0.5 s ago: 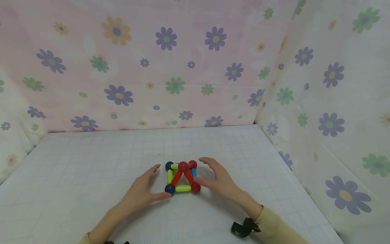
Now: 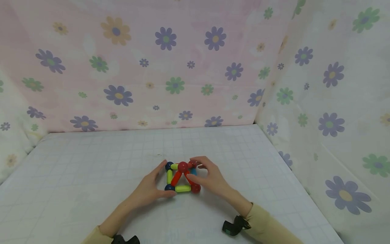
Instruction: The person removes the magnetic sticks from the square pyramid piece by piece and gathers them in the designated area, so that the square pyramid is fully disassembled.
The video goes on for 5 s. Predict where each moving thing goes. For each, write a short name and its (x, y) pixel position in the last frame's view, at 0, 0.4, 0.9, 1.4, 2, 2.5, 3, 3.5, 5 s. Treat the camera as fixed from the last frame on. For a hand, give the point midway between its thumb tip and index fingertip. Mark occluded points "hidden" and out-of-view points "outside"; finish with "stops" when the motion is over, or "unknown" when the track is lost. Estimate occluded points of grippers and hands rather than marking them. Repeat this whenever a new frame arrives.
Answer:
red magnetic ball: (183, 167) (183, 167) (183, 168) (183, 167) (183, 167) (182, 167) (182, 167) (189, 166) (207, 163)
red magnetic stick: (190, 179) (190, 179) hidden hidden hidden hidden hidden hidden (201, 176)
right hand: (192, 169) (187, 169) (183, 170) (182, 170) (181, 170) (181, 169) (181, 170) (186, 168) (208, 165)

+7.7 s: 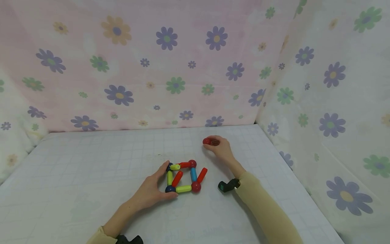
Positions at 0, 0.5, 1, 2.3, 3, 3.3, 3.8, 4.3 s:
right hand: (209, 142) (208, 138) (207, 138) (208, 137) (209, 145) (206, 156) (205, 168) (202, 176)

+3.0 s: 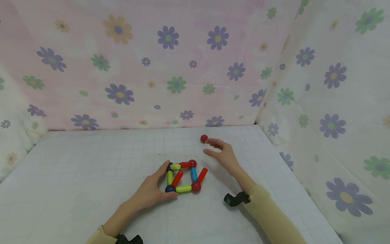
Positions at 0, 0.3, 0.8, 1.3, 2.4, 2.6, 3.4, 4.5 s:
red magnetic stick: (202, 175) (202, 175) (202, 175) (202, 174) (205, 176) (206, 177) (207, 177) (207, 168)
right hand: (209, 145) (206, 156) (206, 168) (202, 176) (205, 180) (205, 181) (204, 182) (205, 170)

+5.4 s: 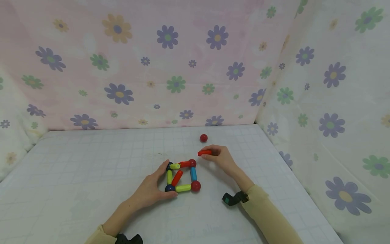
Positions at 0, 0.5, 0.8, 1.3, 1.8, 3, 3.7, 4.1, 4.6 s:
red magnetic stick: (205, 152) (203, 144) (204, 145) stops
right hand: (205, 153) (205, 144) (207, 145) (212, 145) (213, 146) (214, 146) (215, 146) (215, 146) (210, 142)

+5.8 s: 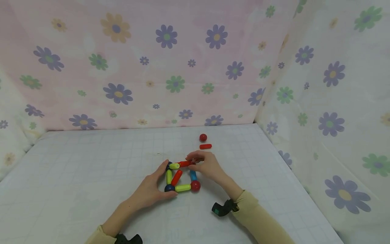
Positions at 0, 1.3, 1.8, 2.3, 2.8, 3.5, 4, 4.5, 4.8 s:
red magnetic stick: (185, 164) (185, 163) (186, 163) (189, 162) (194, 160) (203, 158) stops
right hand: (191, 162) (189, 165) (190, 164) (191, 163) (195, 162) (200, 161) stops

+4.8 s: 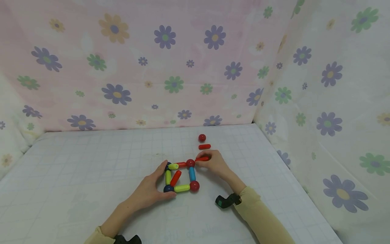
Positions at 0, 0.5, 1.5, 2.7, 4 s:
red magnetic stick: (202, 159) (207, 153) (213, 153) stops
right hand: (200, 161) (205, 154) (216, 151) (219, 151) (214, 143)

